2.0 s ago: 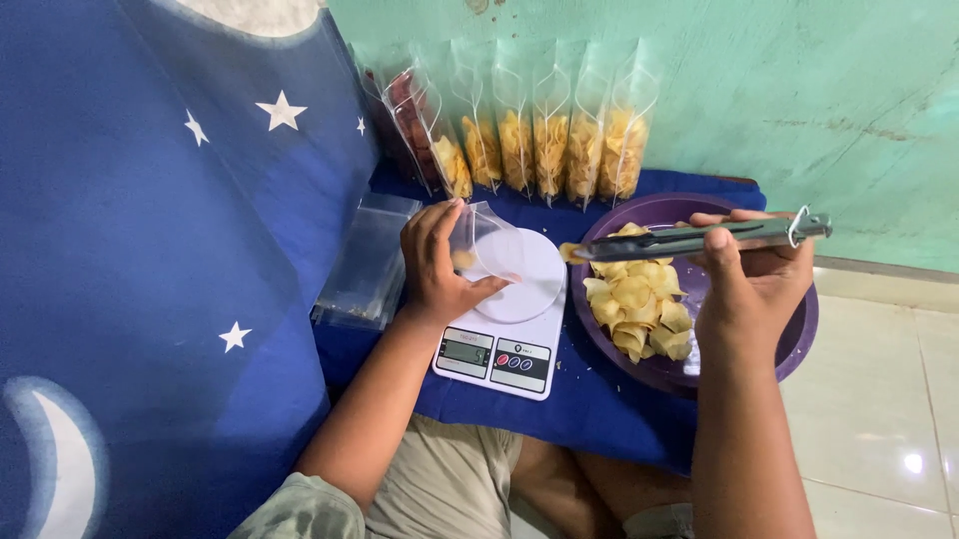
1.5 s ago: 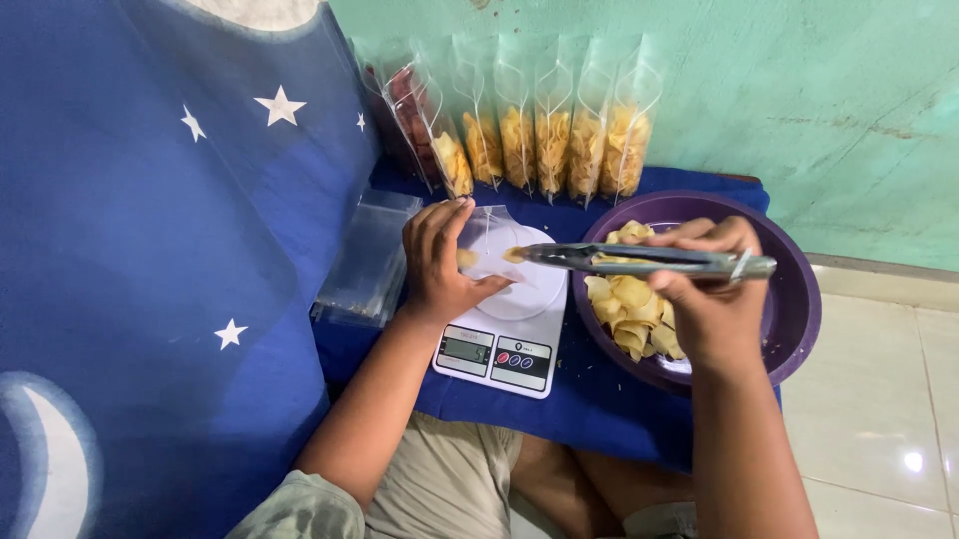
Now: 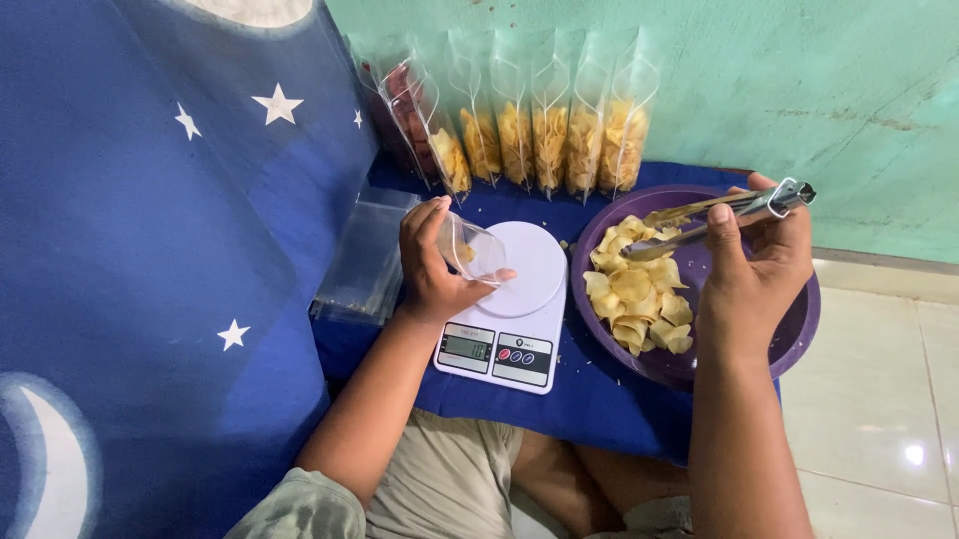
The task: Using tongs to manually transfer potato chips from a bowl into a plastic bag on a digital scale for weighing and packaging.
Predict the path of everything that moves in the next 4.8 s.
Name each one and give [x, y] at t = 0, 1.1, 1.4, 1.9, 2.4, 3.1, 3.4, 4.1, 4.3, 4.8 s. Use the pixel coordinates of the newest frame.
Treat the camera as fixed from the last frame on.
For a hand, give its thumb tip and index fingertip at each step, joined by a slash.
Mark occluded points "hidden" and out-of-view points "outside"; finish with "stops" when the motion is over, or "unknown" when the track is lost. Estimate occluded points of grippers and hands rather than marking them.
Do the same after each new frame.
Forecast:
metal tongs: [716, 219] [708, 226] [712, 221] [691, 221] [693, 225] [707, 225] [718, 222] [676, 231] [670, 235] [616, 256]
potato chip: hidden hidden hidden hidden hidden hidden [613, 243] [543, 236] [533, 235] [502, 252]
left hand: [516, 264]/[445, 204] [517, 261]/[446, 202] [517, 262]/[444, 203] [516, 261]/[445, 202] [516, 262]/[447, 202] [516, 260]/[444, 202] [517, 260]/[445, 202] [521, 274]/[467, 200] [522, 274]/[470, 201] [524, 281]/[475, 201]
right hand: [717, 208]/[752, 179] [721, 208]/[746, 179] [729, 205]/[754, 176] [703, 209]/[728, 180] [708, 207]/[732, 184] [726, 204]/[746, 188] [747, 202]/[768, 187] [733, 239]/[752, 206] [715, 246]/[738, 212] [623, 281]/[667, 243]

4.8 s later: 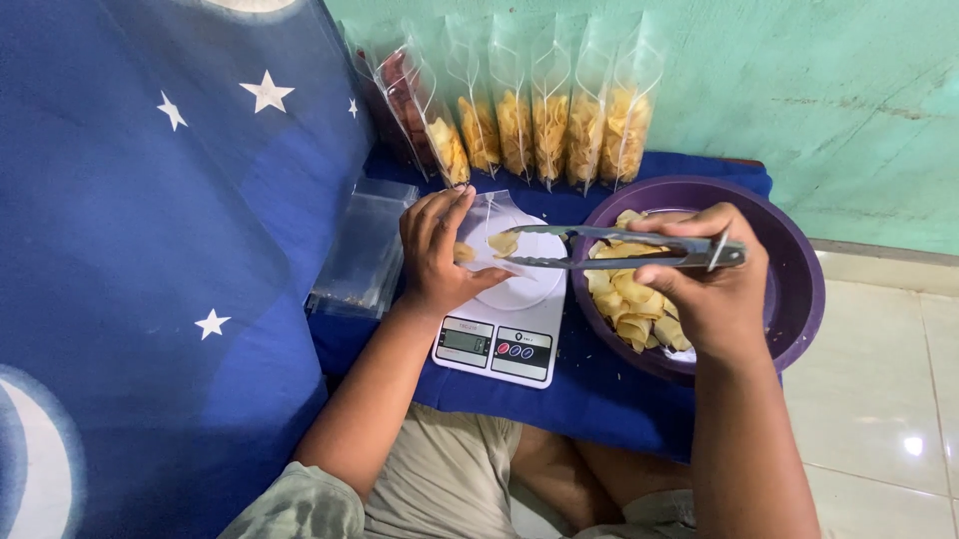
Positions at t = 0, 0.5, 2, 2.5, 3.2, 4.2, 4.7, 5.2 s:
metal tongs: [622, 247] [567, 263] [722, 214] [731, 217] [716, 204] [715, 205] [716, 228] [737, 242]
clear plastic zip bag: [485, 238] [483, 239] [472, 235] [462, 238] stops
potato chip: [503, 243] [472, 246] hidden hidden hidden hidden hidden hidden
left hand: [526, 273]/[476, 190] [525, 262]/[478, 194] [516, 253]/[444, 191] [515, 253]/[432, 193] stops
right hand: [629, 273]/[675, 234] [577, 298]/[604, 262] [793, 222]/[807, 191] [791, 208]/[810, 164] [738, 197]/[763, 164] [733, 196]/[767, 174] [768, 197]/[787, 195] [778, 207]/[814, 205]

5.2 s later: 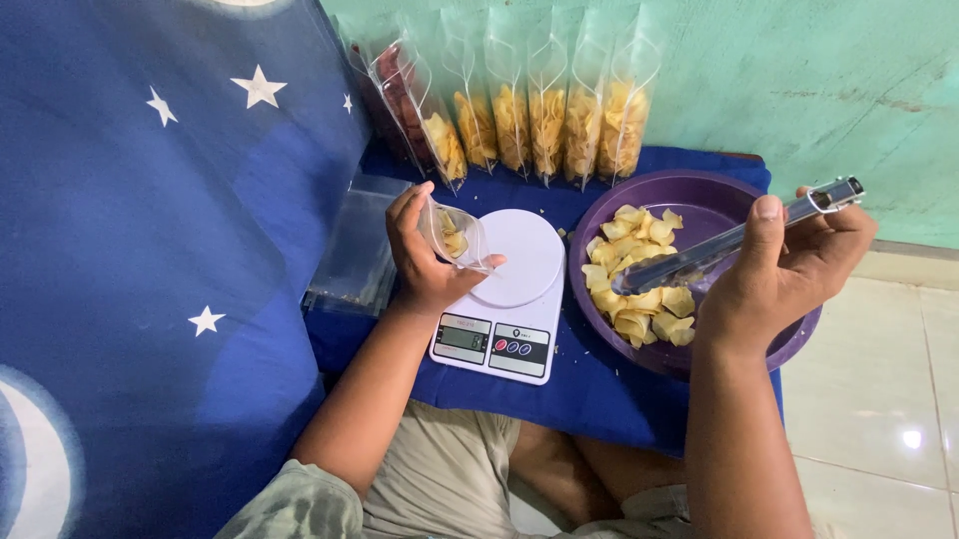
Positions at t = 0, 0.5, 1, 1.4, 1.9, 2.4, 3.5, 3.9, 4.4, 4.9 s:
metal tongs: [731, 240] [721, 228] [713, 227] [720, 217] [705, 213] [705, 227] [694, 227] [699, 234] [706, 230] [675, 224]
clear plastic zip bag: [453, 235] [453, 235] [454, 234] [459, 231] [478, 229] [477, 226] [478, 223] [463, 222] [471, 225] [482, 232]
potato chip: hidden hidden hidden [585, 248] [568, 266] hidden hidden hidden hidden hidden
potato chip: hidden hidden hidden hidden hidden hidden hidden hidden [592, 260] [546, 235]
left hand: [505, 251]/[424, 193] [506, 250]/[423, 192] [504, 249]/[425, 191] [510, 247]/[430, 190] [516, 253]/[457, 189] [514, 252]/[454, 189] [516, 249]/[454, 186] [506, 245]/[434, 183] [512, 247]/[443, 187] [514, 257]/[460, 188]
right hand: [772, 204]/[807, 201] [761, 192]/[790, 201] [743, 190]/[770, 203] [761, 197]/[790, 190] [759, 198]/[785, 195] [752, 197]/[778, 192] [731, 195]/[759, 205] [734, 205]/[758, 204] [750, 204]/[773, 206] [739, 209]/[756, 209]

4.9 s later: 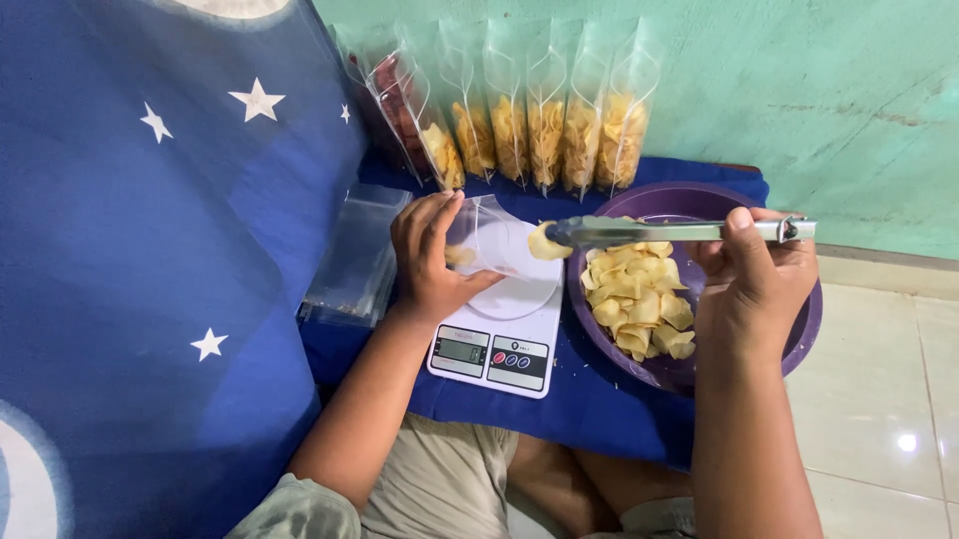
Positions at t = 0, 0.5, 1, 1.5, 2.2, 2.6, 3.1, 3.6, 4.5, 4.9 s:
metal tongs: [677, 232] [609, 252] [606, 260] [718, 228] [719, 226] [738, 233] [769, 233] [705, 227] [546, 274] [591, 263]
potato chip: [547, 243] [495, 246] hidden hidden hidden hidden hidden hidden hidden hidden
round potato chip: hidden hidden hidden hidden hidden hidden [630, 233] [548, 235] [466, 260] [461, 253]
left hand: [515, 264]/[460, 196] [521, 272]/[467, 200] [517, 273]/[472, 203] [514, 264]/[446, 203] [514, 263]/[450, 202] [516, 264]/[449, 203] [516, 265]/[453, 202] [519, 270]/[467, 199] [522, 285]/[477, 210] [517, 276]/[468, 204]
right hand: [742, 218]/[758, 217] [638, 254]/[685, 254] [616, 279]/[676, 256] [762, 222]/[803, 190] [734, 211]/[766, 180] [764, 212]/[803, 191] [823, 222]/[863, 214] [778, 231]/[795, 213] [558, 299]/[591, 281] [614, 287]/[659, 255]

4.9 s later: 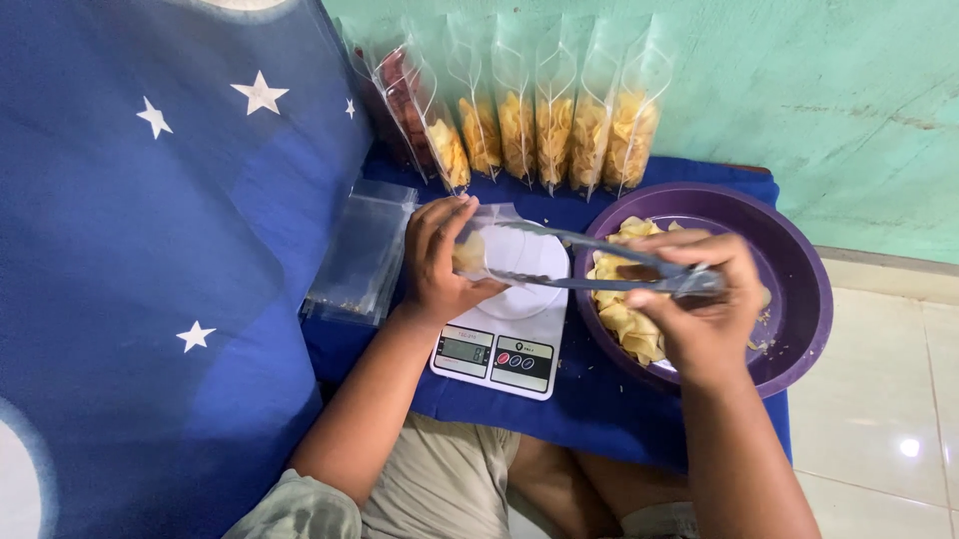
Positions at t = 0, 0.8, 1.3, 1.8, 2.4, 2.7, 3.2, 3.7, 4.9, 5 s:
metal tongs: [602, 265] [741, 244] [734, 290] [657, 273] [671, 262] [681, 284] [669, 278] [656, 297] [714, 320] [710, 316]
clear plastic zip bag: [484, 244] [468, 251] [454, 240] stops
left hand: [525, 276]/[477, 201] [522, 277]/[442, 197] [508, 289]/[431, 190] [507, 280]/[431, 187] [496, 280]/[426, 189] stops
right hand: [626, 290]/[673, 258] [858, 238]/[820, 190] [821, 229]/[743, 219] [773, 254]/[707, 259] [687, 310]/[705, 303] [704, 328]/[690, 327] [690, 341]/[690, 317] [667, 349]/[694, 337] [719, 332]/[756, 332] [718, 327]/[757, 329]

